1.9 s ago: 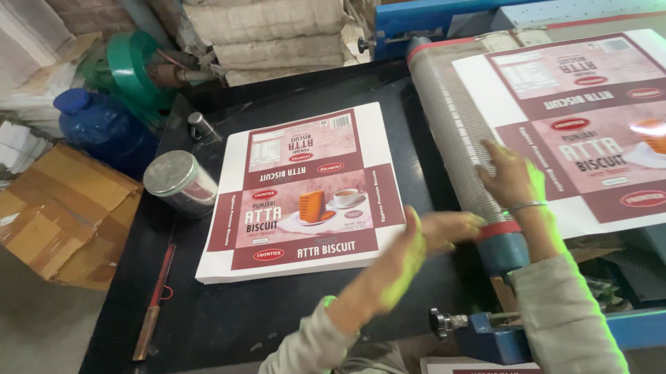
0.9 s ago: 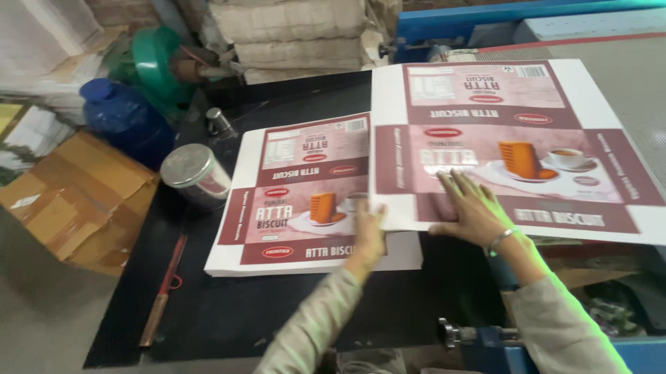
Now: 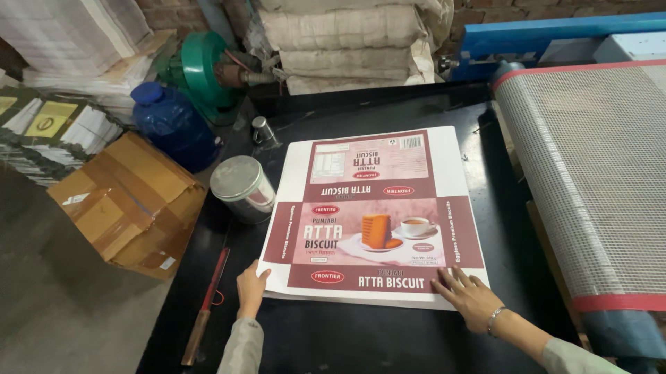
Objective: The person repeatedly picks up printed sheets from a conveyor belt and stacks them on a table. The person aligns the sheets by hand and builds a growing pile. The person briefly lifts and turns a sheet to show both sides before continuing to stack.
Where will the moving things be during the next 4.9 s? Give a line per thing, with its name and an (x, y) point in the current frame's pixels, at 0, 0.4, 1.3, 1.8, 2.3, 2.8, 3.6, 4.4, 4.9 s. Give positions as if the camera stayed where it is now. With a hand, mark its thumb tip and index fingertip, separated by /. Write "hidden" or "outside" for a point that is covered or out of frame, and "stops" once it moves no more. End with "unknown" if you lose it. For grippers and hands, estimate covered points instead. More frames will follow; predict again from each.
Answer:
printed biscuit carton sheet: (370, 206) (366, 207) (368, 222) (368, 222) (368, 222) (368, 222) (368, 222) hidden hidden
printed biscuit carton sheet: hidden hidden outside outside outside outside (616, 159) (364, 214) (365, 204)
left hand: (270, 271)/(263, 264) (272, 308)/(266, 258) (330, 300)/(321, 253) (415, 338)/(395, 274) (467, 355)/(436, 282) (464, 325)/(441, 271) (485, 240)/(482, 243) (262, 278)/(257, 273) (269, 308)/(257, 260)
right hand: (472, 310)/(437, 278) (473, 286)/(482, 246) (500, 280)/(501, 231) (523, 244)/(534, 208) (524, 243)/(535, 208) (536, 244)/(544, 209) (505, 257)/(512, 211) (453, 300)/(435, 280) (465, 280)/(464, 244)

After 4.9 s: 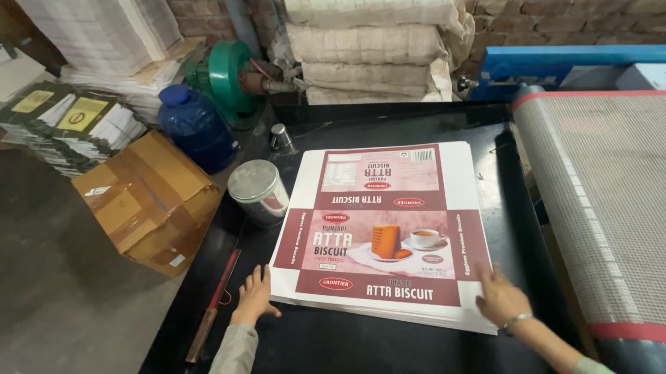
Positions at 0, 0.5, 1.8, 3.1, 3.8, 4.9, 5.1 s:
printed biscuit carton sheet: hidden hidden outside outside (640, 191) (389, 218) (388, 217)
left hand: (276, 313)/(266, 264) (269, 302)/(270, 263) (379, 299)/(366, 279) (491, 278)/(497, 291) (496, 265)/(480, 249) (281, 276)/(273, 261) (278, 312)/(274, 263)
right hand: (479, 301)/(479, 264) (479, 318)/(487, 282) (555, 254)/(563, 232) (641, 237)/(651, 219) (549, 275)/(568, 211) (486, 319)/(466, 291) (495, 299)/(499, 262)

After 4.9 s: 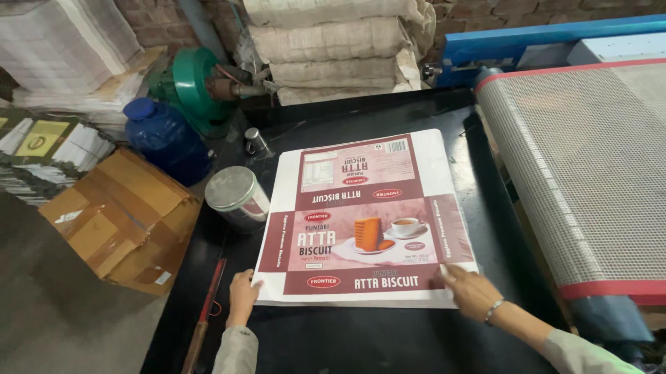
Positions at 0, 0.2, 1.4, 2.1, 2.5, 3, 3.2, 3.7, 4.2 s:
printed biscuit carton sheet: (361, 210) (360, 209) (348, 207) stops
printed biscuit carton sheet: hidden hidden outside outside outside outside outside (627, 173) (436, 174)
left hand: (265, 277)/(255, 264) (265, 313)/(257, 265) (372, 275)/(358, 254) (362, 262)/(357, 253) (360, 252)/(353, 250) (447, 240)/(449, 245) (467, 237)/(474, 250) (461, 240)/(460, 231) (300, 242)/(301, 231)
right hand: (461, 296)/(441, 271) (468, 276)/(469, 240) (493, 266)/(491, 237) (497, 253)/(496, 229) (531, 218)/(530, 204) (563, 209)/(564, 198) (565, 209)/(566, 197) (475, 256)/(478, 214) (477, 255)/(459, 227)

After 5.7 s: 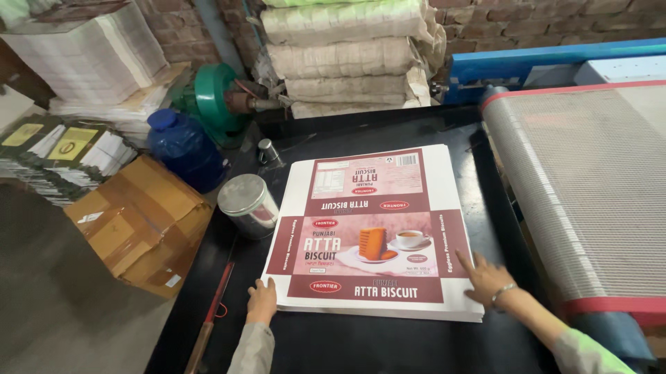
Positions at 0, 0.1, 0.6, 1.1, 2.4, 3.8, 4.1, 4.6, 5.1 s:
printed biscuit carton sheet: hidden hidden outside outside (575, 182) (364, 220) (367, 217) (360, 216) (360, 216)
left hand: (269, 294)/(269, 275) (272, 288)/(270, 274) (399, 281)/(393, 263) (392, 273)/(394, 271) (418, 229)/(419, 225) (266, 290)/(265, 269) (269, 298)/(268, 268) (355, 283)/(350, 257) (379, 276)/(378, 271)
right hand: (464, 293)/(458, 247) (468, 278)/(462, 233) (538, 248)/(543, 211) (537, 246)/(544, 204) (487, 273)/(486, 217) (462, 294)/(468, 256) (460, 286)/(461, 244) (521, 241)/(531, 207) (519, 240)/(525, 212)

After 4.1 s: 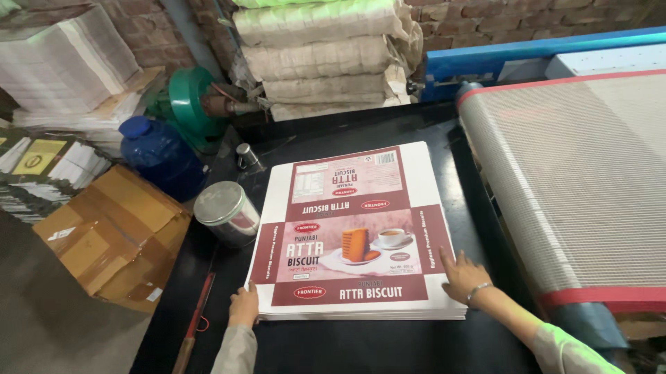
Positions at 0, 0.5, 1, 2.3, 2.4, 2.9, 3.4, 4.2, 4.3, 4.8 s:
printed biscuit carton sheet: hidden outside outside (626, 177) (611, 177) (523, 175) (371, 205) (342, 222) stops
left hand: (253, 308)/(250, 278) (340, 288)/(334, 262) (364, 279)/(363, 274) (425, 256)/(430, 262) (447, 251)/(453, 261) (400, 244)/(401, 233) (271, 278)/(269, 264) (254, 318)/(249, 283) (252, 314)/(250, 282) (263, 330)/(251, 289)
right hand: (443, 285)/(443, 243) (497, 238)/(505, 205) (496, 237)/(501, 209) (541, 226)/(550, 206) (530, 225)/(539, 205) (469, 272)/(463, 213) (439, 288)/(416, 266) (440, 298)/(443, 257) (438, 300)/(439, 258) (437, 280)/(431, 240)

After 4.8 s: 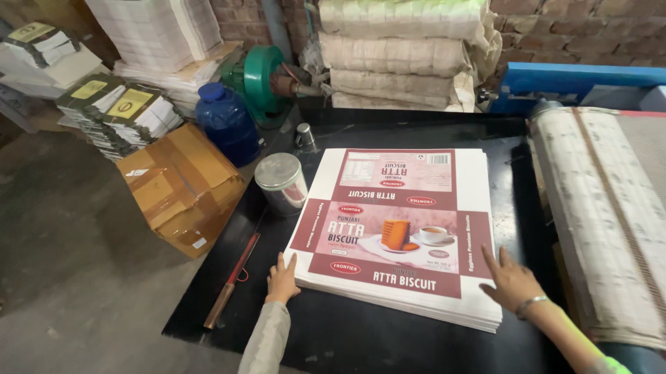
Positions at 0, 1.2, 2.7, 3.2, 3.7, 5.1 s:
printed biscuit carton sheet: hidden outside (405, 207) (400, 209) stops
left hand: (298, 293)/(293, 253) (333, 319)/(324, 316) (312, 257)/(306, 249) (300, 262)/(283, 244) (299, 279)/(303, 244) (357, 299)/(344, 283)
right hand: (483, 286)/(485, 245) (599, 259)/(627, 227) (487, 299)/(470, 270) (483, 311)/(464, 275) (493, 303)/(503, 277) (598, 267)/(597, 252)

